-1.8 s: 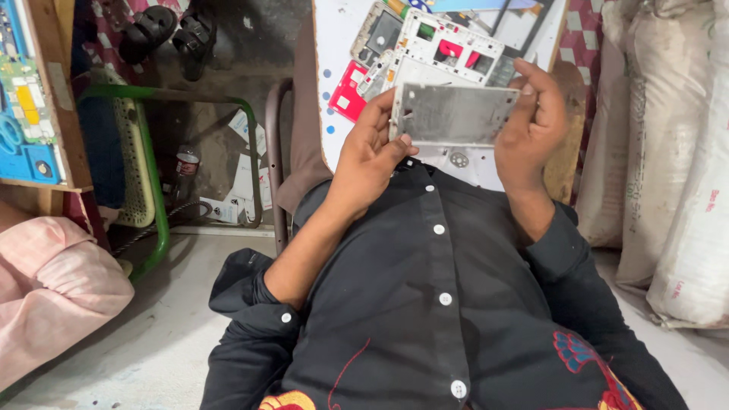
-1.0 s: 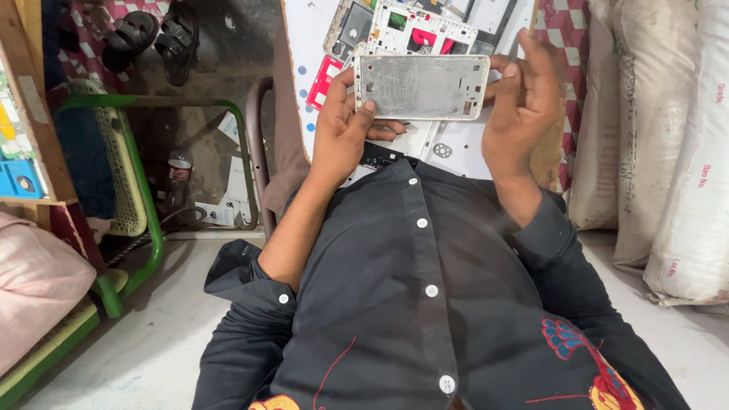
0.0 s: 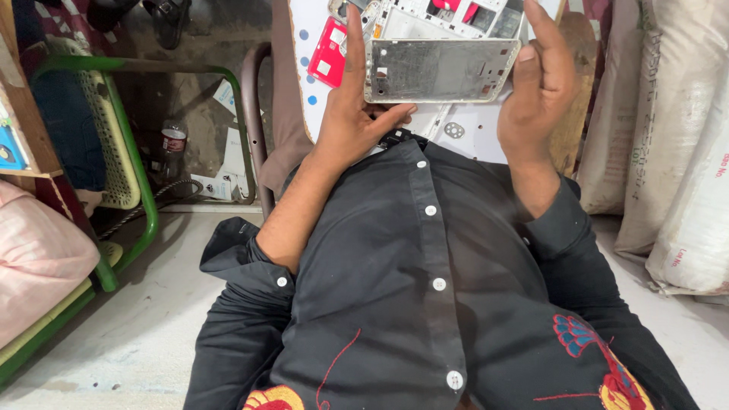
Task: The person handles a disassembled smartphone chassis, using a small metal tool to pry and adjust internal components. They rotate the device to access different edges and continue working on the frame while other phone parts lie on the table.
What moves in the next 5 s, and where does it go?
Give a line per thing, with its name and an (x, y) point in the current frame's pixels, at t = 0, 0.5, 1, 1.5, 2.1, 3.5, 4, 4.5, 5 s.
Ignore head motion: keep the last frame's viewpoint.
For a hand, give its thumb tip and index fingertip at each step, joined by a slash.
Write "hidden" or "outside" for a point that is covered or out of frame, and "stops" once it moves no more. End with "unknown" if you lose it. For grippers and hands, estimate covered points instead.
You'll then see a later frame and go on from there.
white-edged metal smartphone chassis: (442, 71) (441, 71) (451, 67) (450, 66) (450, 68) (455, 116) (481, 87) (485, 125) (484, 128)
small thin metal blade: hidden hidden (548, 23) hidden hidden (518, 39) (548, 54) (592, 76) (541, 86)
left hand: (413, 106)/(345, 20) (409, 106)/(352, 13) (415, 110)/(379, 25) (410, 103)/(378, 24) (411, 104)/(376, 23) (412, 142)/(437, 106) (469, 39)/(545, 29) (432, 96)/(527, 54) (446, 130)/(520, 67)
right hand: (527, 52)/(531, 10) (528, 56)/(536, 18) (541, 49)/outside (542, 53)/(542, 9) (540, 49)/(536, 13) (520, 62)/(526, 25) (656, 15)/outside (572, 99)/(626, 65) (554, 83)/(578, 75)

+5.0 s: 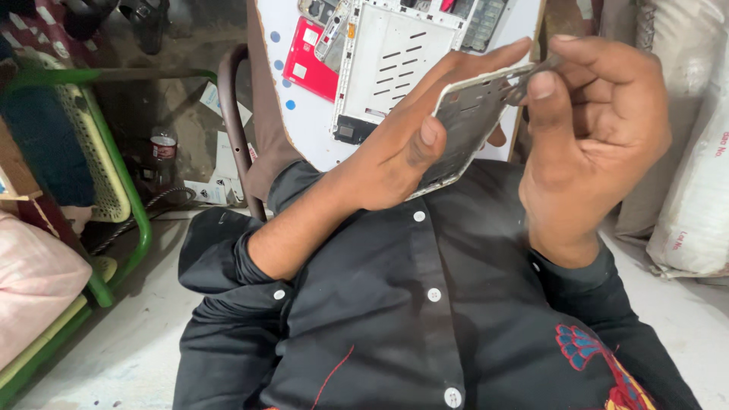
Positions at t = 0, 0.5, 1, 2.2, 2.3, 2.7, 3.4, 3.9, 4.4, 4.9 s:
white-edged metal smartphone chassis: (469, 128) (487, 115) (496, 118) (498, 115) (499, 115) (500, 117) (495, 114) (450, 107) (450, 107) (459, 110)
small thin metal blade: (529, 77) (549, 66) (549, 72) (532, 82) (546, 69) (558, 68) (531, 88) (595, 79) (536, 54) (495, 46)
left hand: (428, 135)/(505, 59) (448, 166)/(514, 72) (461, 197)/(498, 83) (472, 189)/(498, 78) (474, 190)/(500, 78) (468, 190)/(502, 84) (454, 180)/(499, 81) (406, 101)/(470, 56) (409, 106)/(471, 58) (444, 113)/(461, 48)
right hand: (542, 73)/(567, 64) (546, 76)/(569, 73) (556, 80)/(581, 83) (546, 89)/(568, 86) (560, 75)/(580, 75) (574, 76)/(596, 76) (591, 91)/(609, 91) (612, 96)/(627, 96) (537, 73)/(563, 60) (497, 68)/(513, 71)

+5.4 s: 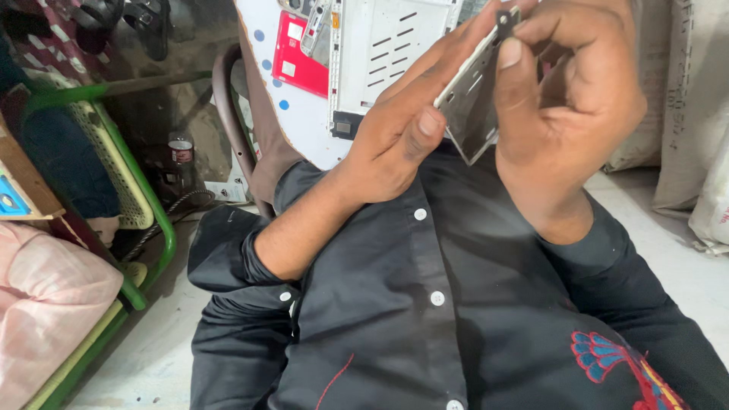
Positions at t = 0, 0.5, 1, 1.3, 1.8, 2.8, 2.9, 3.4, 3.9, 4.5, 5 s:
small thin metal blade: (505, 26) (509, 38) (483, 69) (501, 51) (512, 41) (511, 42) (502, 48) (500, 49) (494, 64) (486, 69) (467, 85)
left hand: (455, 128)/(477, 37) (442, 139)/(477, 40) (443, 144)/(479, 41) (448, 145)/(480, 47) stops
right hand: (508, 40)/(523, 46) (513, 47)/(528, 38) (497, 60)/(509, 58) (509, 54)/(521, 53) (516, 50)/(525, 53) (516, 54)/(523, 60) (514, 54)/(522, 57) (515, 54)/(522, 57) (502, 67)/(511, 62) (497, 69)/(507, 71) (484, 87)/(496, 78)

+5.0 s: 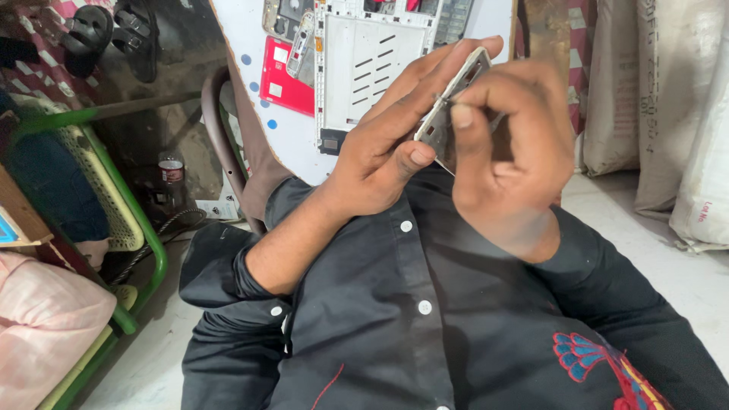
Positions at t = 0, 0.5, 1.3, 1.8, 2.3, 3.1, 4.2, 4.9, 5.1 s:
white-edged metal smartphone chassis: (449, 112) (452, 107) (457, 102) (458, 102) (456, 103) (454, 102) (447, 100) stops
small thin metal blade: (445, 101) (439, 112) (438, 125) (436, 126) (440, 119) (439, 112) (422, 133) (423, 124) (427, 118)
right hand: (461, 103)/(472, 94) (457, 109)/(468, 100) (449, 119)/(459, 109) (451, 118)/(462, 109) (454, 120)/(467, 111) (452, 118)/(462, 112) (431, 130)/(437, 120) (432, 120)/(449, 112) (440, 113)/(454, 106)

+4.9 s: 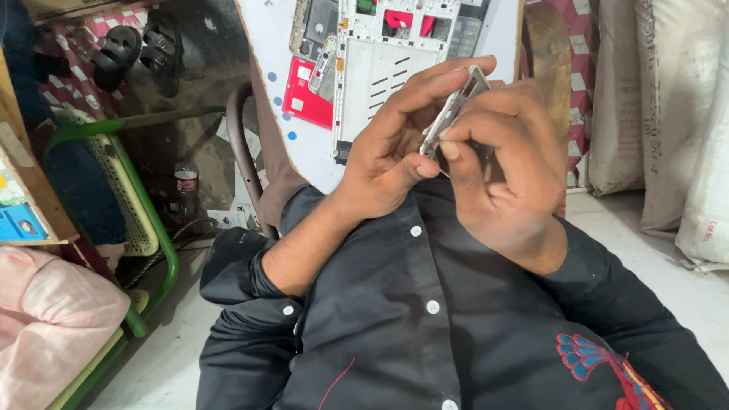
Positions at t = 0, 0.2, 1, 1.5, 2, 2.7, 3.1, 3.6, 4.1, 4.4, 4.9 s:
white-edged metal smartphone chassis: (454, 114) (455, 114) (460, 117) (459, 126) stops
small thin metal blade: (434, 138) (437, 132) (438, 136) (441, 142) (442, 143) (442, 142) (443, 141) (442, 141) (442, 140) (451, 135) (466, 126)
left hand: (426, 173)/(456, 84) (427, 173)/(456, 80) (434, 175)/(462, 90) (441, 175)/(476, 91) (443, 177)/(471, 94) (438, 175)/(473, 90) (440, 175)/(471, 90) (441, 176)/(467, 96) (440, 179)/(472, 93) (439, 180)/(469, 92) (432, 183)/(465, 91)
right hand: (442, 134)/(458, 127) (449, 128)/(463, 122) (450, 129)/(458, 126) (456, 128)/(461, 126) (460, 129)/(463, 131) (462, 130)/(461, 130) (463, 121)/(463, 122) (463, 129)/(463, 127) (464, 129)/(465, 127) (452, 144)/(460, 138) (455, 138)/(462, 134)

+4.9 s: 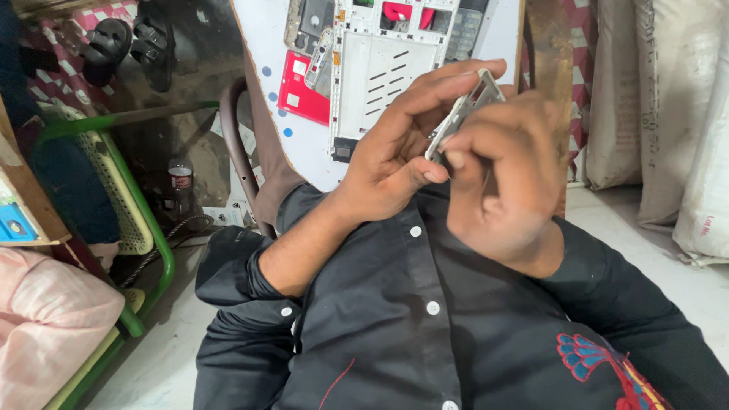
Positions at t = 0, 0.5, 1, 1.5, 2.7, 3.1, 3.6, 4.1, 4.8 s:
white-edged metal smartphone chassis: (464, 118) (464, 137) (462, 144) (492, 233) (194, 223) (224, 186) (261, 137) (347, 150) (364, 119)
small thin metal blade: (466, 121) (481, 111) (591, 63) hidden hidden hidden hidden hidden hidden
left hand: (432, 179)/(466, 85) (425, 175)/(458, 83) (386, 152)/(431, 65) (420, 312)/(472, 162) (54, 236)/(133, 142) (103, 188)/(196, 101) (147, 91)/(243, 32) (273, 113)/(336, 58) (299, 85)/(349, 33)
right hand: (456, 133)/(463, 129) (501, 108)/(506, 109) (601, 72)/(598, 72) (614, 54)/(613, 47) (577, 86)/(581, 70) (597, 130)/(646, 73) (580, 135)/(575, 125) (569, 92)/(563, 64) (510, 46)/(509, 37)

